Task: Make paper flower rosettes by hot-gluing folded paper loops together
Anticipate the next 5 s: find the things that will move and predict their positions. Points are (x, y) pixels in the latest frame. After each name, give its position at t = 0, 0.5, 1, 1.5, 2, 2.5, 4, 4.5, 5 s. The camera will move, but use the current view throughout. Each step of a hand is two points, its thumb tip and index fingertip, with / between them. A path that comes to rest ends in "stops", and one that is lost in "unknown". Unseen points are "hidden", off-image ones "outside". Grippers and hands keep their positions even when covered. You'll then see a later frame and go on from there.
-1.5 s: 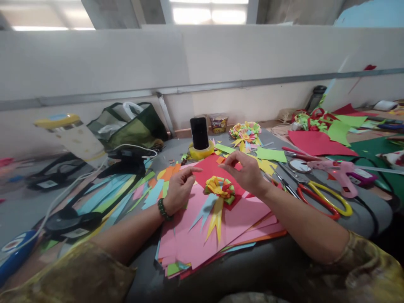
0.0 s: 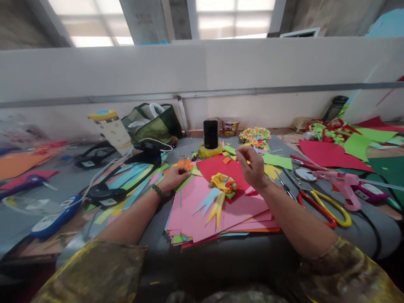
yellow paper offcut with curved edge: (273, 172) (273, 172) (273, 172) (273, 172) (273, 172) (255, 165) (257, 128) (260, 130) (259, 134)
left hand: (194, 173)/(188, 177) (183, 166)/(175, 177) (177, 168)/(174, 166) (172, 165)/(173, 169) (173, 166)/(174, 171) (174, 166)/(175, 170) (174, 165)/(175, 169) (164, 157)/(167, 157) (153, 152)/(154, 148)
right hand: (235, 152)/(236, 154) (233, 153)/(234, 156) (243, 149)/(241, 152) (298, 130)/(282, 134) (257, 141)/(261, 149) (245, 163)/(248, 161) (269, 136)/(272, 125) (268, 141)/(268, 131) (268, 138)/(268, 132)

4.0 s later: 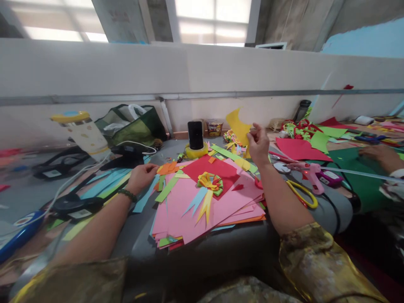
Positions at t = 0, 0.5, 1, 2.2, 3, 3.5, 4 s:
yellow paper offcut with curved edge: (239, 128) (240, 130) (239, 133) (239, 130) (236, 133) (218, 146) (206, 158)
left hand: (158, 167)/(159, 171) (147, 160)/(150, 159) (134, 155)/(136, 151) (182, 175)/(184, 174) (153, 170)/(154, 173) (204, 152)/(198, 149) (208, 155)/(203, 160)
right hand: (249, 134)/(251, 124) (249, 139)/(248, 130) (248, 136)/(249, 131) (249, 137)/(251, 129) (247, 136)/(246, 129) (229, 146)/(226, 137) (217, 158)/(214, 148)

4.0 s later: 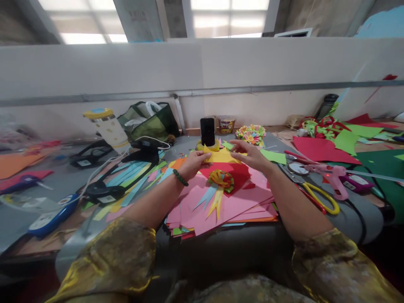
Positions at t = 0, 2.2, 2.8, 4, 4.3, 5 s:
yellow paper offcut with curved edge: (220, 155) (281, 162) stops
yellow paper strip: hidden (130, 199) (136, 194) hidden hidden (216, 163)
left hand: (222, 152)/(216, 157) (122, 190)/(129, 190) (133, 196)/(123, 203) unknown
right hand: (230, 155)/(227, 145) (241, 160)/(242, 157) (241, 161)/(241, 157) (241, 154)/(238, 151) (238, 145)/(235, 132) (217, 176)/(203, 178)

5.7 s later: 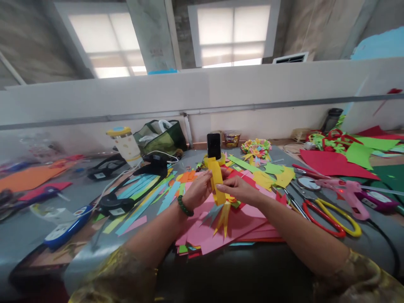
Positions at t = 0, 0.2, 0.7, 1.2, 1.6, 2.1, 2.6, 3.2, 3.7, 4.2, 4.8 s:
yellow paper strip: (217, 179) (218, 180) (221, 188) (225, 195) (215, 178) (206, 170) (209, 172) (221, 173) (217, 174) (218, 177) (219, 180)
metal craft knife: hidden hidden hidden hidden hidden hidden hidden hidden (290, 191) (293, 188) (297, 186)
left hand: (219, 169)/(225, 170) (218, 166)/(229, 177) (229, 177)/(231, 187) (237, 183)/(237, 195) (221, 169)/(226, 169) (203, 160)/(210, 155) (198, 155)/(185, 146) (224, 180)/(217, 189) (223, 172)/(218, 184) (222, 167)/(220, 182) (224, 171)/(220, 185)
right hand: (214, 186)/(216, 197) (215, 184)/(219, 196) (222, 174)/(229, 171) (225, 172)/(229, 168) (218, 175)/(220, 168) (212, 186)/(215, 191) (219, 180)/(231, 185) (244, 171)/(242, 169) unknown

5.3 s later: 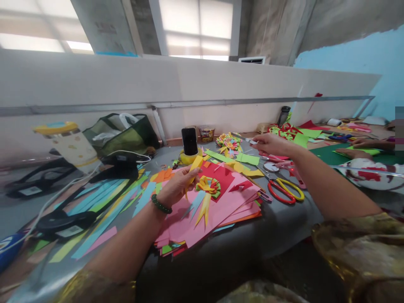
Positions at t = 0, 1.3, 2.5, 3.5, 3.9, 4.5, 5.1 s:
yellow paper strip: (194, 167) (205, 173) (207, 186) (197, 181) (198, 160) (187, 172) (202, 177)
metal craft knife: (255, 142) (220, 164) (225, 176) (245, 169) (248, 172) (253, 177) (253, 177)
left hand: (205, 167)/(197, 176) (217, 193)/(212, 185) (217, 179)/(212, 192) (208, 173)/(204, 178) (194, 161)/(192, 171) (193, 162)/(193, 171) (208, 177)/(210, 180)
right hand: (247, 148)/(255, 150) (208, 188)/(220, 184) (226, 184)/(238, 197) (238, 167)/(239, 169) (209, 147)/(216, 152) (191, 190)/(192, 195) (200, 171)/(207, 169)

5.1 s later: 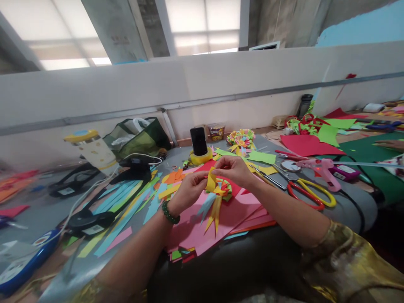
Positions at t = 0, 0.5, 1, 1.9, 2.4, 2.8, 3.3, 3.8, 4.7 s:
yellow paper strip: (211, 180) (210, 177) (211, 174) (204, 169) (207, 172) (205, 176) (205, 171) stops
metal craft knife: (269, 178) (269, 178) (269, 178) (269, 178) (269, 178) (268, 175) (268, 172) (288, 146) (238, 179)
left hand: (216, 180)/(219, 182) (214, 177)/(214, 180) (215, 177)/(214, 180) (204, 167)/(198, 171) (211, 177)/(204, 177) (212, 178)/(206, 183) (209, 172)/(207, 174) stops
right hand: (208, 173)/(216, 171) (208, 175)/(213, 167) (208, 175)/(213, 166) (204, 173)/(210, 176) (214, 167)/(224, 176) (226, 156)/(236, 167) (272, 176)/(272, 180) (294, 155)/(295, 166) (251, 185)/(246, 193)

